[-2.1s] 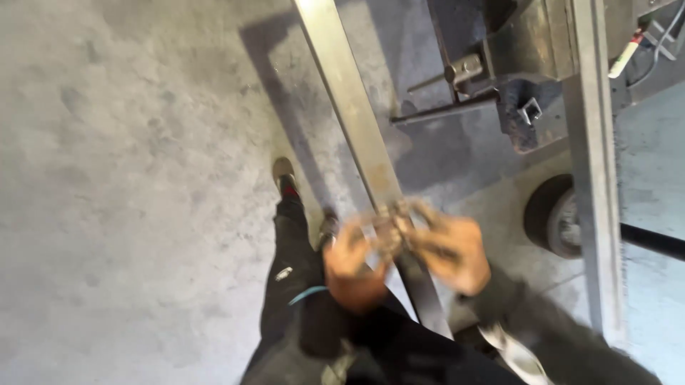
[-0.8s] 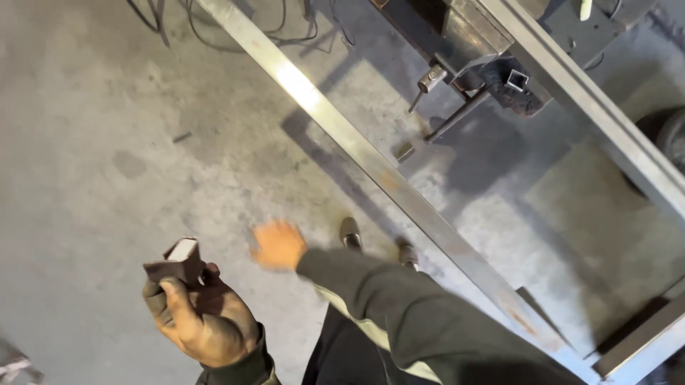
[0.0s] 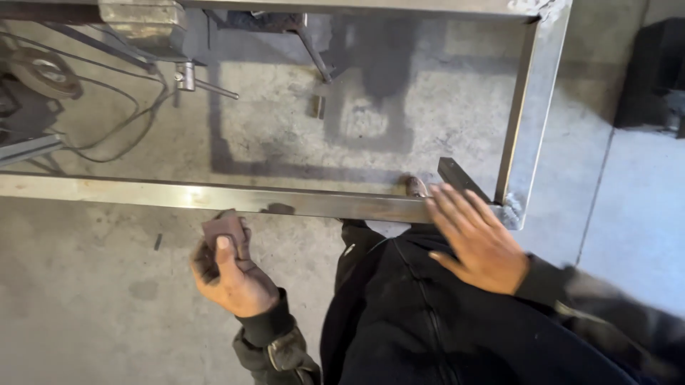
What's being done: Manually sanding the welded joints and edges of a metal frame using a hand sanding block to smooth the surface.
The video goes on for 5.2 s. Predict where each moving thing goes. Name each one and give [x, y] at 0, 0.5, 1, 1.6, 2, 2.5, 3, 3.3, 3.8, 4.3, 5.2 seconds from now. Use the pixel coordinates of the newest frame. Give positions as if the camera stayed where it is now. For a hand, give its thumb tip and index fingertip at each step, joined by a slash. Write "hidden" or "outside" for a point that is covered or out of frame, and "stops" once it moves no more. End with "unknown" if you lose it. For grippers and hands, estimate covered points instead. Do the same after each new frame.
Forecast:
brown sandpaper-wrapped sanding block: [225, 232] outside [389, 297] [456, 288] [483, 345] [432, 335] [382, 297] [417, 321] [563, 280] [657, 243] [527, 211]
left hand: [223, 245]/[212, 237] outside [403, 286]/[378, 275] [471, 279]/[446, 277] [490, 341]/[466, 338] [434, 332]/[422, 329] [385, 298]/[375, 299] [423, 321]/[408, 322] [577, 279]/[545, 278] [669, 248]/[654, 231] [532, 222]/[541, 211]
right hand: [428, 252]/[425, 199] [245, 235]/[207, 197] [476, 264]/[450, 228] [501, 197]/[492, 204] [334, 250]/[284, 232] unknown

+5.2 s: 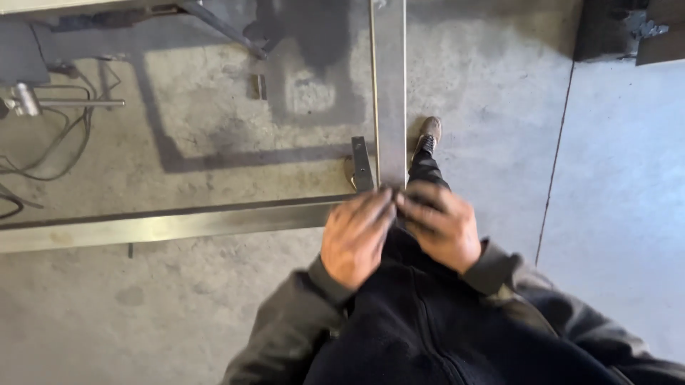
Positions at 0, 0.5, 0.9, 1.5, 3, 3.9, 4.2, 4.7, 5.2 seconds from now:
brown sandpaper-wrapped sanding block: [394, 205] [400, 201] [400, 224] [402, 200] [400, 215] [396, 186] [398, 143] [399, 190] [400, 196]
left hand: [389, 221]/[399, 207] [391, 212]/[402, 202] [395, 233]/[405, 221] [394, 212]/[403, 201] [390, 207]/[402, 199] [389, 178]/[398, 167] [387, 145]/[399, 135] [389, 189]/[397, 164] [391, 191]/[398, 172]
right hand: [405, 217]/[396, 203] [416, 214]/[401, 197] [413, 233]/[401, 220] [413, 212]/[399, 195] [414, 215]/[398, 195] [413, 182]/[396, 165] [412, 151]/[396, 129] [417, 195]/[400, 167] [416, 200]/[401, 173]

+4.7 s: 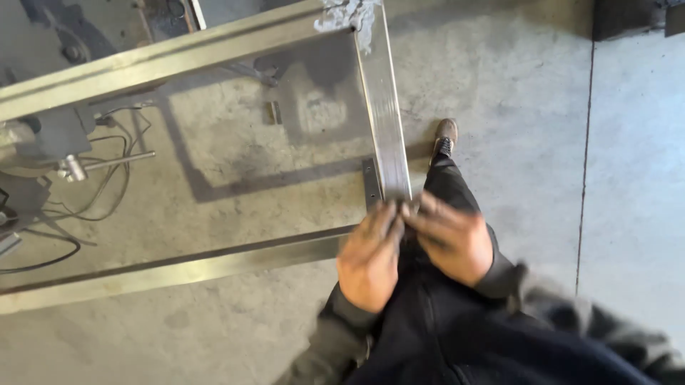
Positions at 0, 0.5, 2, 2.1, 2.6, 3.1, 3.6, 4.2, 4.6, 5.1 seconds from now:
brown sandpaper-wrapped sanding block: [404, 218] [405, 224] [377, 45] [380, 63] [394, 127] [390, 161] [397, 184] [387, 133] [392, 182] [387, 148]
left hand: [393, 219]/[398, 195] [395, 222]/[399, 204] [364, 81]/[371, 61] [364, 80]/[369, 65] [376, 112]/[380, 116] [377, 154]/[384, 137] [387, 178]/[394, 157] [380, 130]/[384, 110] [385, 174]/[393, 159] [381, 154]/[385, 136]
right hand: [424, 219]/[403, 194] [424, 224]/[404, 201] [390, 74]/[385, 70] [398, 79]/[382, 54] [403, 122]/[400, 112] [415, 155]/[395, 144] [408, 177]/[395, 163] [409, 140]/[395, 128] [406, 183]/[392, 171] [407, 155]/[395, 139]

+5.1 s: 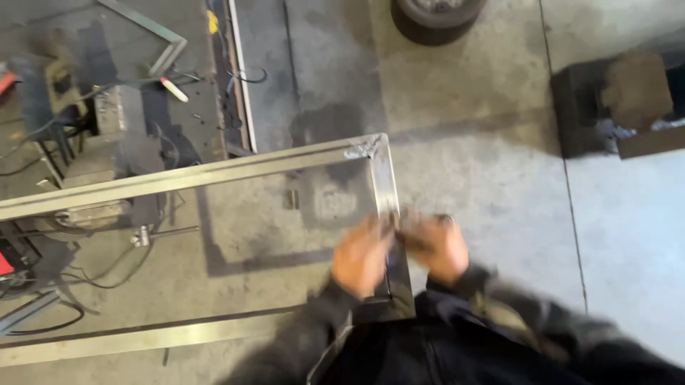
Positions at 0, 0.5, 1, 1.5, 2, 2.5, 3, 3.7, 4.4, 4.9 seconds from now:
brown sandpaper-wrapped sanding block: [395, 233] [392, 215] [402, 291] [405, 301] [404, 288] [403, 301] [408, 321] [313, 379] outside [425, 317]
left hand: [391, 238]/[394, 225] [388, 220]/[393, 211] [396, 291]/[401, 282] [399, 304]/[403, 294] [395, 300]/[399, 290] [391, 313]/[398, 304] [401, 331]/[408, 327] [322, 375]/[307, 359] outside/[418, 382] [432, 321]/[416, 324]
right hand: [411, 240]/[401, 227] [403, 228]/[392, 210] [413, 290]/[403, 279] [416, 298]/[408, 285] [413, 299]/[404, 284] [411, 309]/[401, 296] [417, 322]/[406, 317] [366, 346]/[363, 298] [480, 305]/[437, 294] [427, 304]/[412, 321]

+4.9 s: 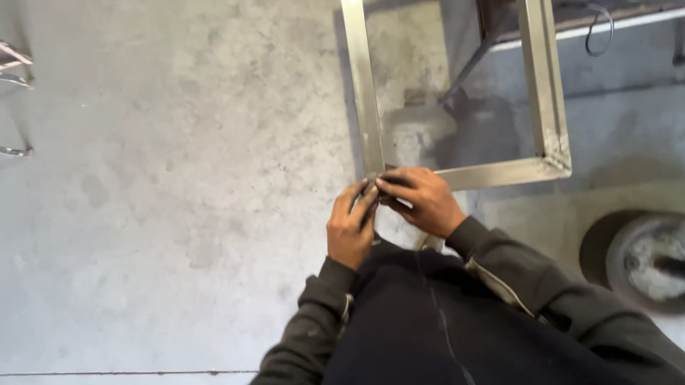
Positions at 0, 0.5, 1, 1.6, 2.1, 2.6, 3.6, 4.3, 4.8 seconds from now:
brown sandpaper-wrapped sanding block: [380, 189] [387, 210] [384, 195] [376, 180] [387, 209] [386, 200] [384, 192] [276, 187] [407, 149]
left hand: [375, 196]/[377, 178] [382, 209]/[383, 191] [377, 199]/[380, 179] [375, 192]/[377, 173] [377, 198]/[378, 183] [376, 205]/[381, 188] [370, 193]/[375, 177] [279, 193]/[274, 189] [407, 166]/[403, 139]
right hand: [388, 193]/[376, 176] [398, 209]/[386, 194] [399, 198]/[385, 181] [394, 193]/[379, 175] [403, 205]/[388, 188] [399, 209]/[384, 191] [394, 192]/[382, 177] [328, 176]/[331, 138] [462, 225]/[473, 203]

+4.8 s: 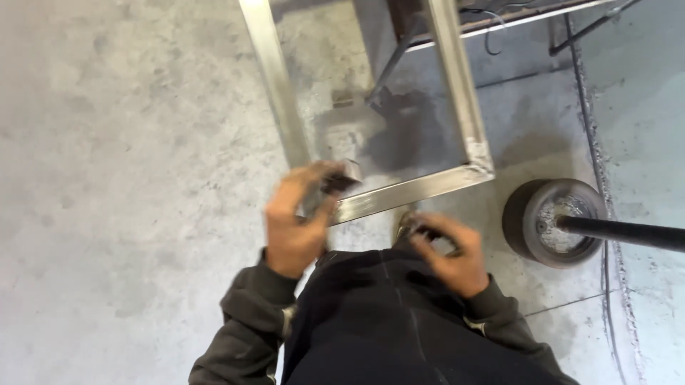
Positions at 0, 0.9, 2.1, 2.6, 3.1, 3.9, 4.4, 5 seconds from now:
brown sandpaper-wrapped sanding block: [340, 179] [477, 125] [471, 116] [463, 66] [483, 116] [489, 174] [449, 6] [461, 47]
left hand: [342, 195]/[334, 169] [467, 135]/[480, 111] [454, 132]/[469, 107] [451, 75]/[463, 45] [470, 117]/[483, 91] [483, 172]/[487, 157] [406, 19]/[423, 0] [461, 55]/[469, 42]
right hand: [404, 243]/[411, 220] [486, 130]/[481, 114] [485, 120]/[480, 106] [477, 73]/[473, 49] [492, 122]/[482, 109] [500, 185]/[490, 168] [468, 11]/[460, 4] [475, 45]/[471, 34]

